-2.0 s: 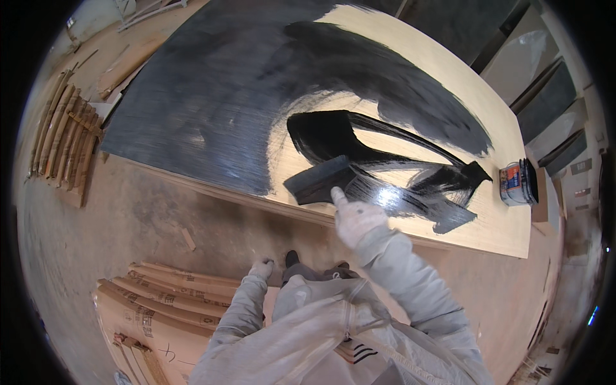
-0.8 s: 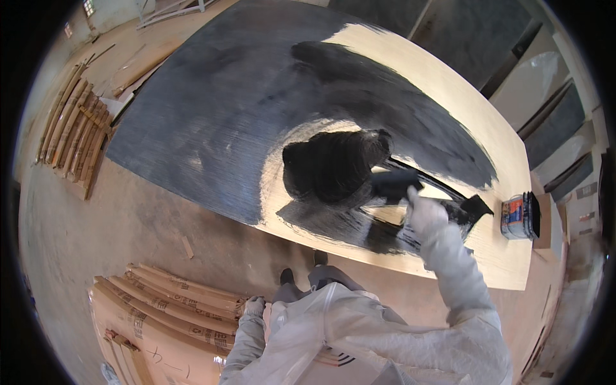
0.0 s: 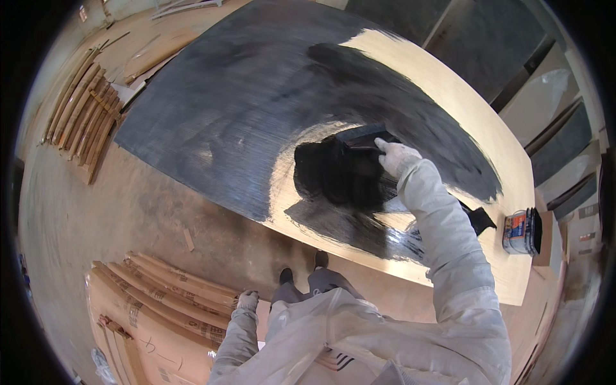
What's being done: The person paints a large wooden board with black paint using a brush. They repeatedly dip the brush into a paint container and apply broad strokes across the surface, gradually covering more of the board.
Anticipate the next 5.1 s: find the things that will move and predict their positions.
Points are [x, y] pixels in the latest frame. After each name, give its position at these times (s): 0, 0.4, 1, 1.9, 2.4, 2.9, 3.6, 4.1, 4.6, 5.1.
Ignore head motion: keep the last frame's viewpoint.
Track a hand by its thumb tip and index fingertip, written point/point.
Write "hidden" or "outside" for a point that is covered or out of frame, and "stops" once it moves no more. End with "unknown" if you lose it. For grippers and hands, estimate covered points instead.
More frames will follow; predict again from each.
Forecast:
wide black paint brush: [364, 139] [346, 138] [315, 172] [303, 163] [286, 198] [304, 201] [298, 212] [320, 229] [303, 176] [299, 170]
left hand: [256, 291]/[258, 292] [263, 306]/[266, 308] [262, 302]/[264, 304] [266, 305]/[267, 306] [267, 302]/[268, 304] [286, 319]/[286, 319] [329, 350]/[329, 348] [320, 347]/[319, 344] [312, 350]/[311, 347] [331, 355]/[330, 353]
right hand: [379, 157]/[375, 142] [368, 158]/[357, 140] [362, 171]/[337, 159] [346, 165]/[318, 155] [337, 192]/[309, 186] [340, 179]/[319, 185] [319, 177]/[300, 192] [344, 193]/[330, 209] [333, 150]/[308, 159] [325, 145]/[300, 155]

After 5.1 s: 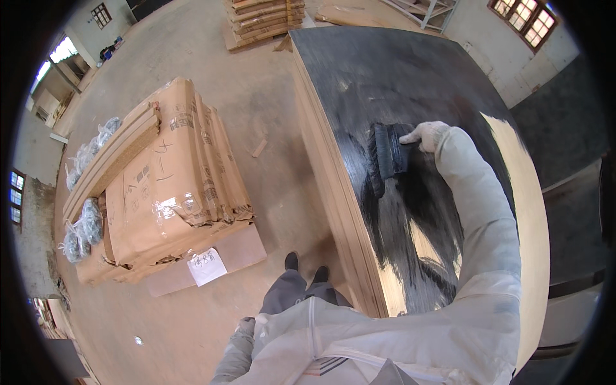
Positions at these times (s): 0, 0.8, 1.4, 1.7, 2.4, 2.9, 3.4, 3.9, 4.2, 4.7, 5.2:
wide black paint brush: [390, 149] [391, 252] [388, 250] [412, 323] [423, 343] [426, 343] [441, 336] [455, 329] [430, 348] [425, 324] [469, 299]
left hand: [253, 318]/[253, 318] [258, 326]/[260, 325] [249, 354]/[251, 353] [266, 360]/[267, 360] [275, 369]/[277, 369] [271, 368]/[273, 367] [277, 372]/[278, 371] [283, 338]/[284, 332] [348, 360]/[360, 351] [397, 335]/[413, 320] [455, 307]/[458, 295]
right hand: [421, 149]/[399, 141] [427, 246]/[411, 243] [410, 251]/[411, 236] [450, 316]/[426, 313] [455, 335]/[434, 335] [459, 335]/[438, 334] [468, 331]/[453, 327] [464, 348]/[463, 330] [409, 365]/[428, 348] [416, 354]/[430, 339] outside

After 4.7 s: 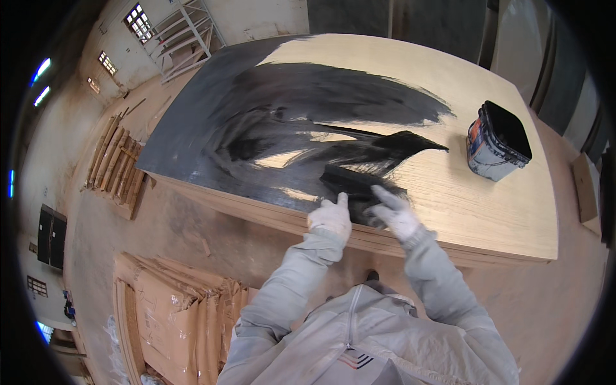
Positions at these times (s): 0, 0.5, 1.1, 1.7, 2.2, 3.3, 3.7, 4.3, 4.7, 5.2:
wide black paint brush: [350, 185] [362, 136] [391, 146] [406, 131] [419, 131] [391, 169] [405, 179] [389, 186] [398, 201] [385, 138]
left hand: [343, 215]/[341, 195] [356, 152]/[351, 145] [375, 147]/[374, 143] [392, 135]/[386, 135] [405, 132]/[399, 133] [376, 183]/[370, 178] [388, 180]/[384, 176] [371, 191]/[369, 184] [375, 204]/[378, 196] [385, 148]/[381, 147]
right hand: [380, 206]/[379, 187] [475, 226]/[486, 210] [474, 231]/[484, 214] [491, 237]/[503, 224] [491, 234]/[502, 224] [491, 235]/[501, 222] [492, 235]/[502, 223] [492, 235]/[502, 222] [492, 235]/[502, 223] [487, 236]/[498, 223]

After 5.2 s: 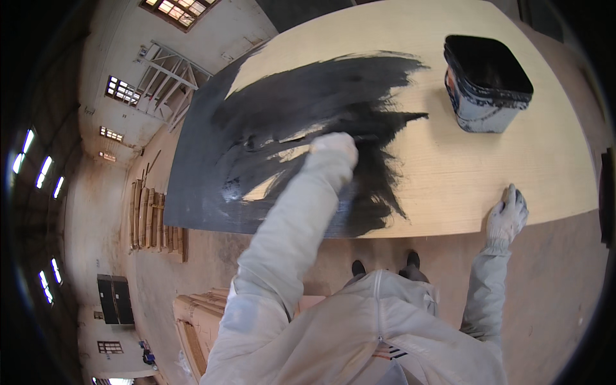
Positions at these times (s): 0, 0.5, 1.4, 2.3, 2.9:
wide black paint brush: [346, 133] [305, 142] [258, 149] [257, 146] [283, 158]
left hand: [349, 146]/[348, 143] [292, 154]/[291, 154] [248, 156]/[251, 154] [246, 156]/[250, 151] [274, 169]/[274, 168]
right hand: [506, 203]/[516, 185] [508, 205]/[517, 187] [505, 201]/[517, 184] [515, 198]/[528, 189] [508, 196]/[521, 186]

